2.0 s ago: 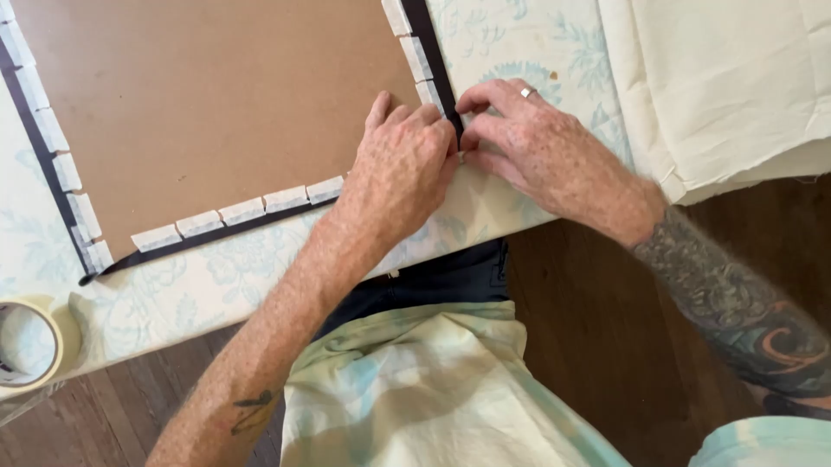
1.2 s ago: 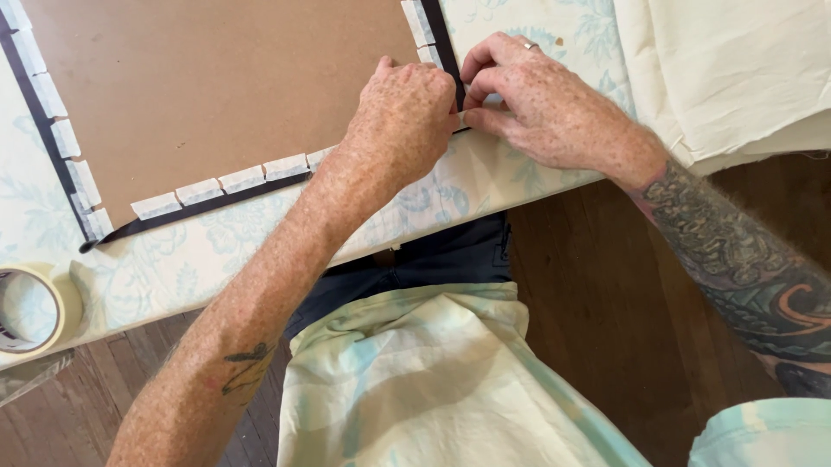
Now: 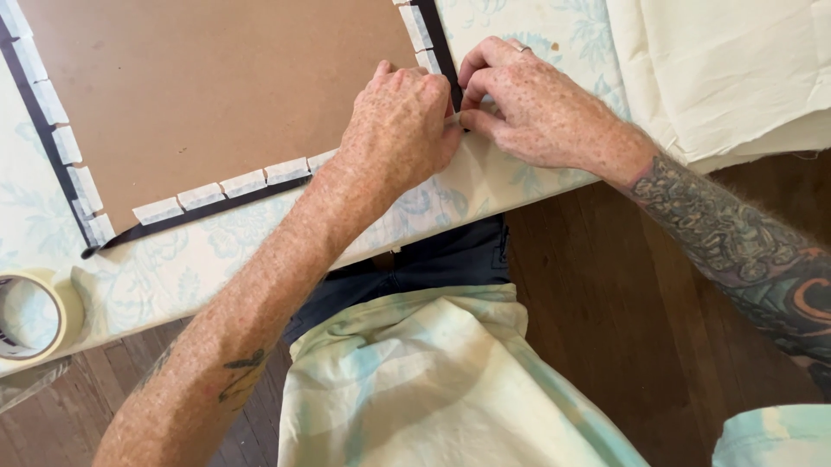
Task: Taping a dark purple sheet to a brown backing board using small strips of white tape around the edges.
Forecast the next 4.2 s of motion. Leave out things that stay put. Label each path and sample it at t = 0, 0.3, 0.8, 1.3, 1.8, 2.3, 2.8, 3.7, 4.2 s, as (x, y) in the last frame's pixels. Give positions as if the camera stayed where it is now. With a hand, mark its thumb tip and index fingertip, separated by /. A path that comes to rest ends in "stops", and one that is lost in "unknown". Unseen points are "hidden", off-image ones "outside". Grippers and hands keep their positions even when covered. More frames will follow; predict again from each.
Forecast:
left hand: (454, 124)/(435, 125) (422, 131)/(442, 122) (437, 123)/(430, 130) (438, 120)/(435, 88) (455, 118)/(437, 77) (449, 112)/(439, 72) (441, 142)/(421, 110) (466, 178)/(451, 111) (488, 205)/(457, 109)
right hand: (463, 114)/(470, 123) (463, 116)/(472, 123) (463, 117)/(477, 121) (454, 116)/(489, 139) (454, 116)/(482, 131) (459, 117)/(481, 127) (457, 126)/(477, 123) (467, 120)/(487, 119) (462, 121)/(484, 118)

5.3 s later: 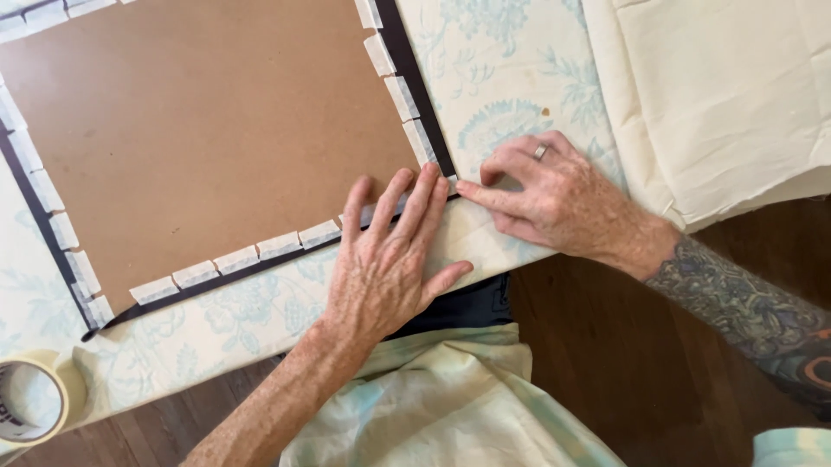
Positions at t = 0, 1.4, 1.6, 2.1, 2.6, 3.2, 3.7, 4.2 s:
brown backing board with dark purple sheet: (205, 130) (205, 130) (220, 118) (220, 122) (222, 120) (214, 122) stops
left hand: (474, 265)/(443, 178) (256, 263)/(189, 214) (200, 283)/(146, 244) (99, 285)/(60, 258) (88, 274)/(40, 259) outside outside outside
right hand: (495, 211)/(460, 181) (469, 229)/(424, 202) (475, 236)/(425, 205) (452, 217)/(448, 152) (453, 217)/(450, 151) outside outside outside

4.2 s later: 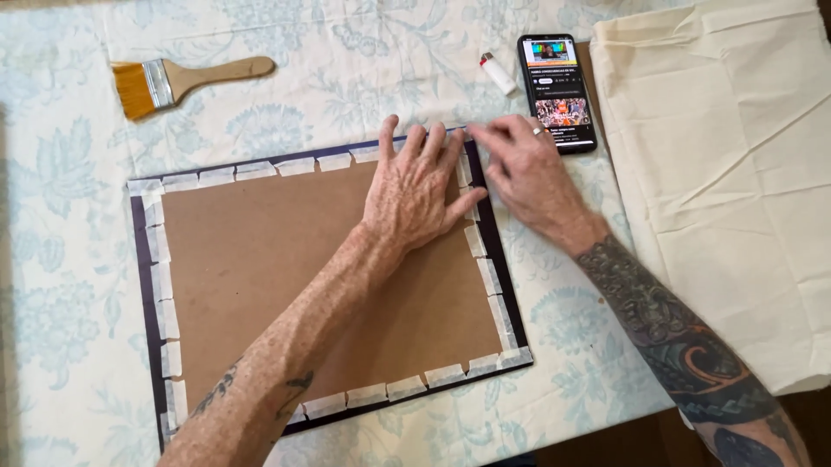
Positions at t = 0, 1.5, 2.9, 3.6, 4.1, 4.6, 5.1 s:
brown backing board with dark purple sheet: (325, 279) (338, 278) (324, 314) (338, 283) stops
left hand: (482, 190)/(457, 137) (149, 344)/(140, 307) (92, 449)/(130, 410) (188, 240)/(154, 187) (212, 247)/(152, 189) (220, 256)/(162, 178) (107, 390)/(122, 354)
right hand: (494, 159)/(468, 134) (522, 280)/(512, 237) (576, 368)/(545, 327) (521, 392)/(519, 338) (518, 393)/(518, 336) (514, 393)/(514, 337) (520, 406)/(521, 335)

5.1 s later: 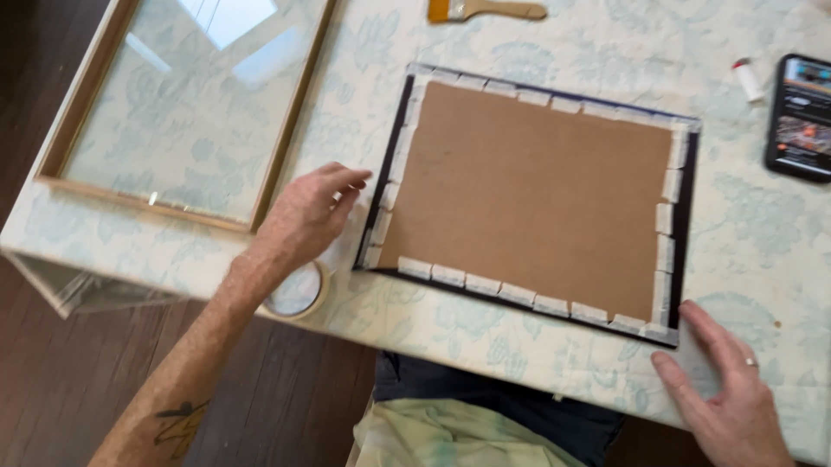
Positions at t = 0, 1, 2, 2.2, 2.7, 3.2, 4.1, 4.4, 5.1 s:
brown backing board with dark purple sheet: (532, 197) (529, 193) outside outside (561, 95) (560, 115) (603, 144) (602, 147) (608, 143)
left hand: (359, 189)/(369, 173) (357, 218)/(365, 211) outside outside (381, 46)/(400, 47) (375, 66)/(389, 59) (462, 105)/(426, 89) (458, 106)/(426, 86) (475, 119)/(413, 87)
right hand: (662, 364)/(684, 307) (729, 347)/(713, 304) outside (820, 7)/outside outside outside/(819, 137) (796, 206)/outside (798, 204)/outside (798, 208)/outside

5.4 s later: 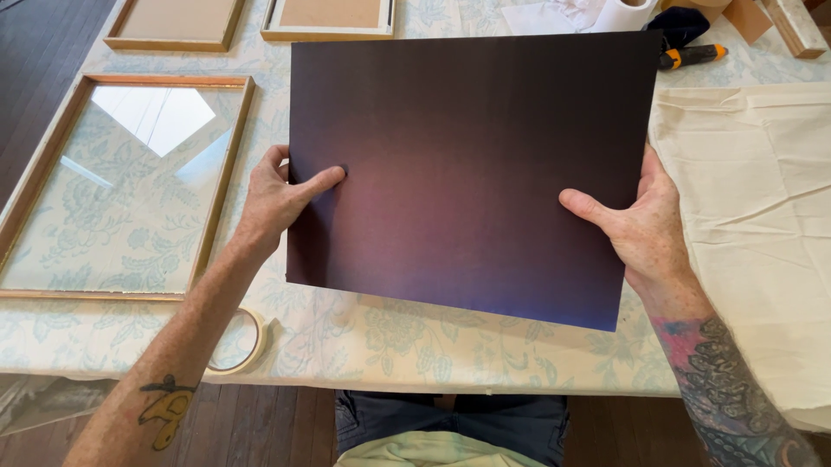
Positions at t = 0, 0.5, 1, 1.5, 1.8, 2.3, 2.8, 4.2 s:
brown backing board with dark purple sheet: (462, 175) (456, 195) (458, 194) (459, 196) (459, 197) (459, 197) (458, 202) (462, 187)
left hand: (340, 171)/(311, 154) (336, 182)/(322, 172) (337, 182)/(321, 167) (332, 182)/(322, 170) (334, 182)/(321, 169) (333, 183)/(322, 170) (332, 187)/(322, 173) (267, 161)/(291, 162)
right hand: (563, 191)/(609, 124) (573, 204)/(591, 152) (570, 206)/(594, 148) (573, 206)/(590, 155) (569, 207)/(592, 153) (568, 211)/(587, 161) (569, 214)/(586, 162) (594, 202)/(597, 179)

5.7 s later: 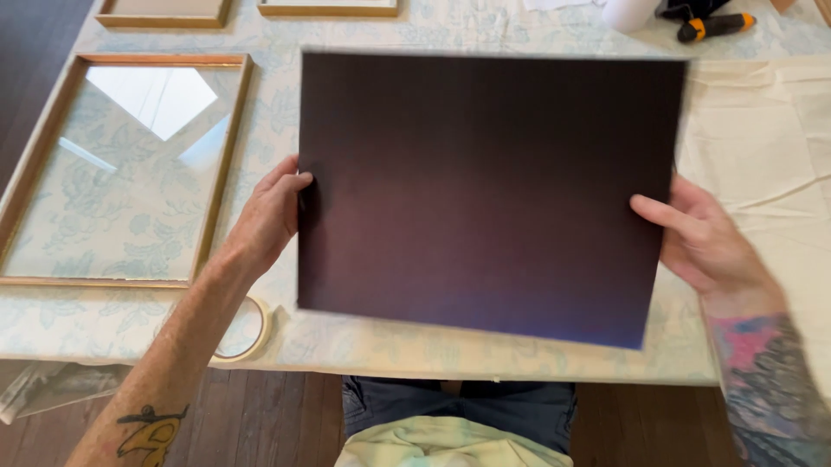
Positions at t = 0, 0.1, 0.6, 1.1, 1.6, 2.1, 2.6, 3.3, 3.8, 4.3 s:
brown backing board with dark purple sheet: (480, 195) (484, 159) (482, 234) (484, 232) (478, 227) stops
roll of white masking tape: (241, 328) (241, 328) (241, 328) (241, 328) (241, 328) (224, 325) (231, 324) (221, 317) (215, 312) (227, 309)
small strip of white tape: hidden hidden hidden hidden hidden hidden (284, 316) (293, 311) (340, 320) (386, 329)
left hand: (307, 177)/(304, 155) (297, 163)/(317, 138) (321, 233)/(355, 224) (346, 243)/(383, 226) (254, 302)/(263, 259) (256, 347)/(254, 314) (265, 326)/(277, 299) (283, 316)/(297, 319) (263, 318)/(261, 298) (345, 337)/(337, 305)
right hand: (637, 204)/(622, 164) (653, 194)/(632, 168) (645, 240)/(606, 229) (625, 228)/(582, 219) (550, 258)/(532, 232) (260, 323)/(241, 288) (296, 311)/(288, 297) (294, 312)/(291, 306) (276, 427)/(263, 418) (400, 327)/(400, 325)

